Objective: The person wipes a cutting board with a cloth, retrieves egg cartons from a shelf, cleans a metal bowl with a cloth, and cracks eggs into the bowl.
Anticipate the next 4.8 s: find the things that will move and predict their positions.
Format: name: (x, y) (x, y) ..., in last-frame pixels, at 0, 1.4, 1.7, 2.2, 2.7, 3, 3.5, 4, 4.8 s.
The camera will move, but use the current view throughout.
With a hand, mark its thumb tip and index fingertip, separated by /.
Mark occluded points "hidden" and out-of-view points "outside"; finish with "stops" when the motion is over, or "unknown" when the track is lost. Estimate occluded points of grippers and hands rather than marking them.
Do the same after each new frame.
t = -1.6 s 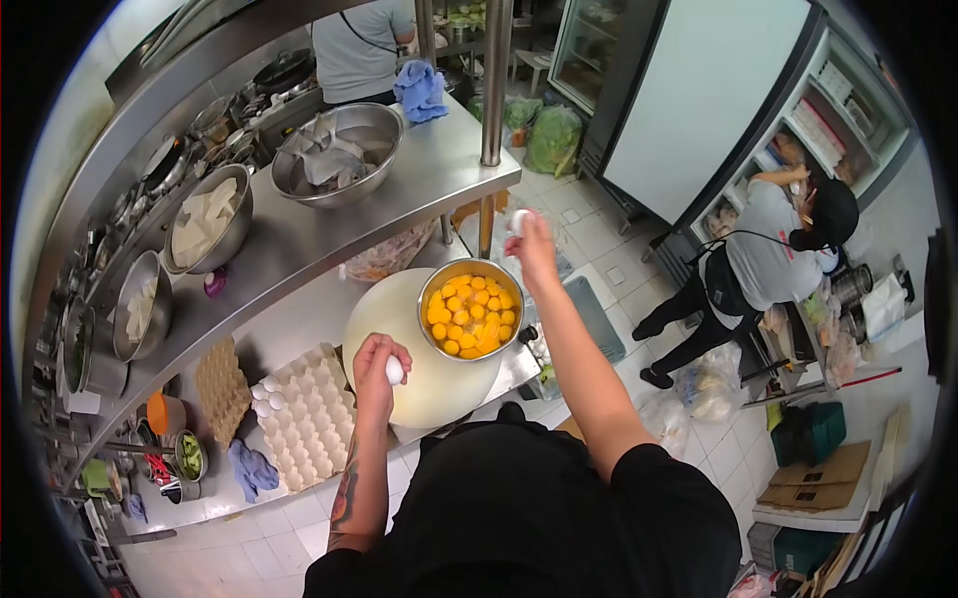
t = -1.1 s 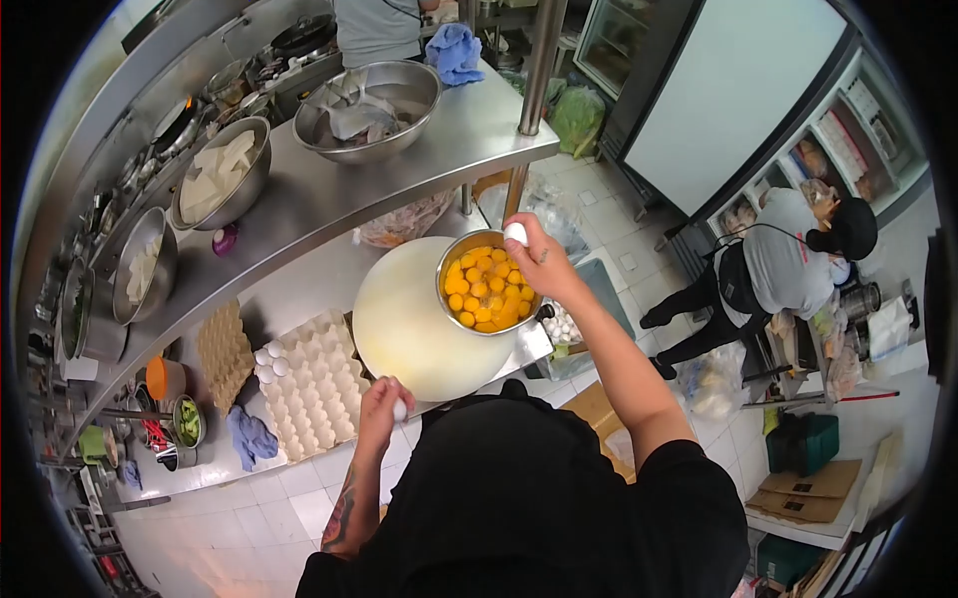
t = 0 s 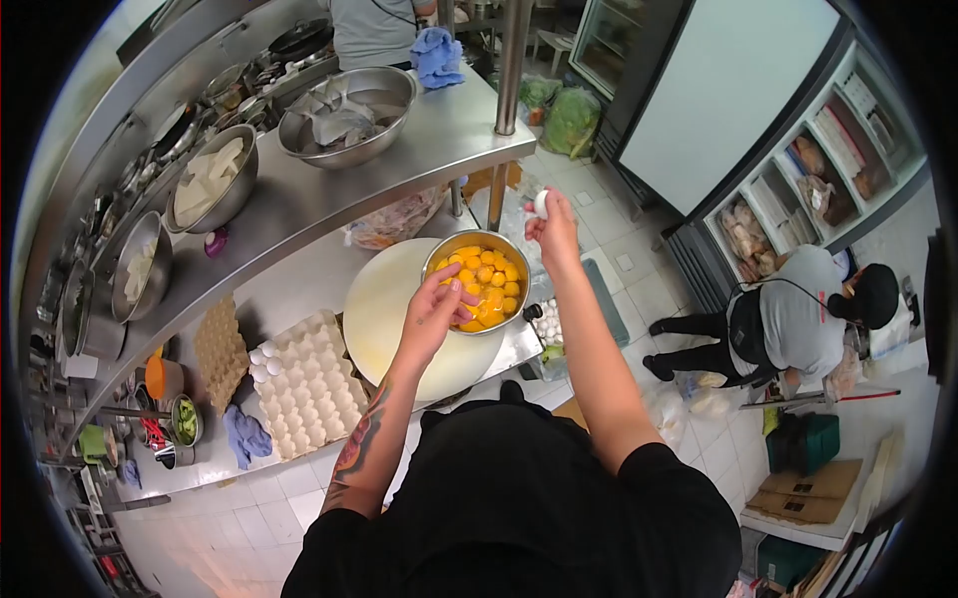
white egg: (542, 203) (597, 241) hidden hidden hidden hidden hidden hidden hidden
white egg: (275, 365) (275, 365) (275, 365) (269, 367) (305, 355) (483, 266) (528, 210) (475, 251) hidden
white egg: (269, 350) (269, 350) (269, 350) hidden hidden hidden (254, 338) (373, 295) (528, 220)
white egg: (257, 357) (257, 357) (257, 357) hidden hidden hidden (246, 350) (357, 317) (469, 281)
white egg: (260, 374) (260, 374) (260, 374) hidden hidden hidden hidden hidden (456, 303)
left hand: (457, 283)/(459, 267) (287, 386)/(281, 371) (262, 387)/(259, 367) (242, 353)/(242, 341) (249, 348)/(250, 331) (268, 359)/(267, 341) (262, 349)/(251, 332) (378, 308)/(371, 284) (470, 258)/(485, 275)
right hand: (546, 195)/(542, 188) (586, 245)/(590, 229) (365, 310)/(358, 288) (274, 370)/(264, 363) (302, 354)/(292, 343) (491, 253)/(467, 248) (526, 198)/(522, 193) (469, 261)/(474, 243) (519, 217)/(516, 207)

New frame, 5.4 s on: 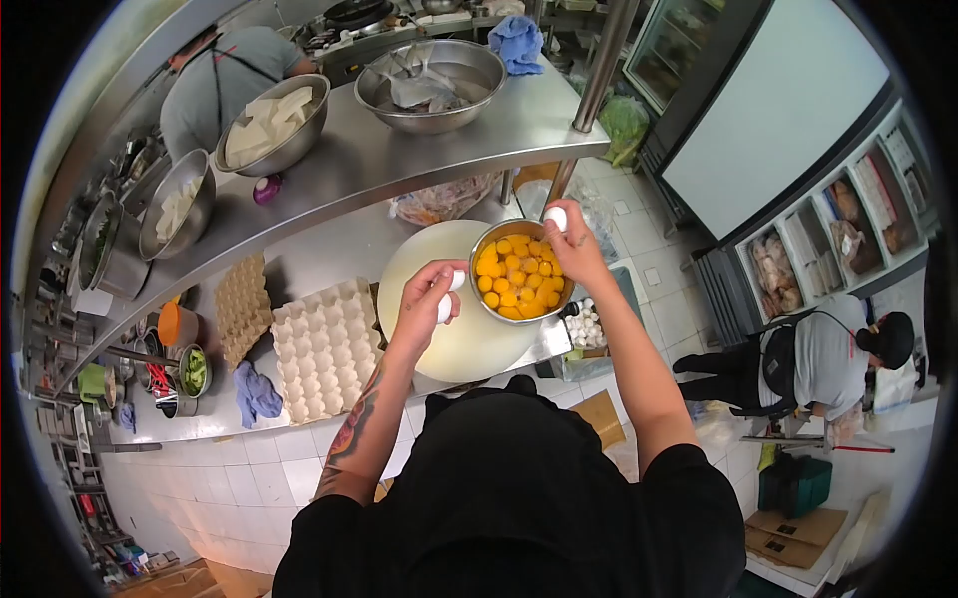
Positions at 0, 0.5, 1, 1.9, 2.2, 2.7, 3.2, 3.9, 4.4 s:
white egg: (555, 220) (616, 232) hidden hidden hidden hidden hidden hidden hidden
white egg: (455, 278) (477, 272) (586, 215) (523, 253) (627, 241) hidden hidden hidden hidden
white egg: (443, 306) (469, 300) (508, 291) (494, 319) (520, 309) (587, 218) (561, 229) (622, 248) hidden
left hand: (448, 269)/(465, 268) (464, 264)/(485, 258) (522, 251)/(523, 244) (483, 309)/(504, 300) (519, 312)/(524, 292) (520, 264)/(521, 254) (425, 295)/(442, 288) (413, 357)/(412, 343) (303, 388)/(281, 387)
right hand: (547, 219)/(553, 208) (596, 235)/(605, 221) (596, 208)/(587, 199) (525, 260)/(529, 240) (612, 248)/(624, 228) (581, 216)/(577, 204) (552, 230)/(556, 218) (614, 248)/(624, 227) (458, 321)/(448, 299)

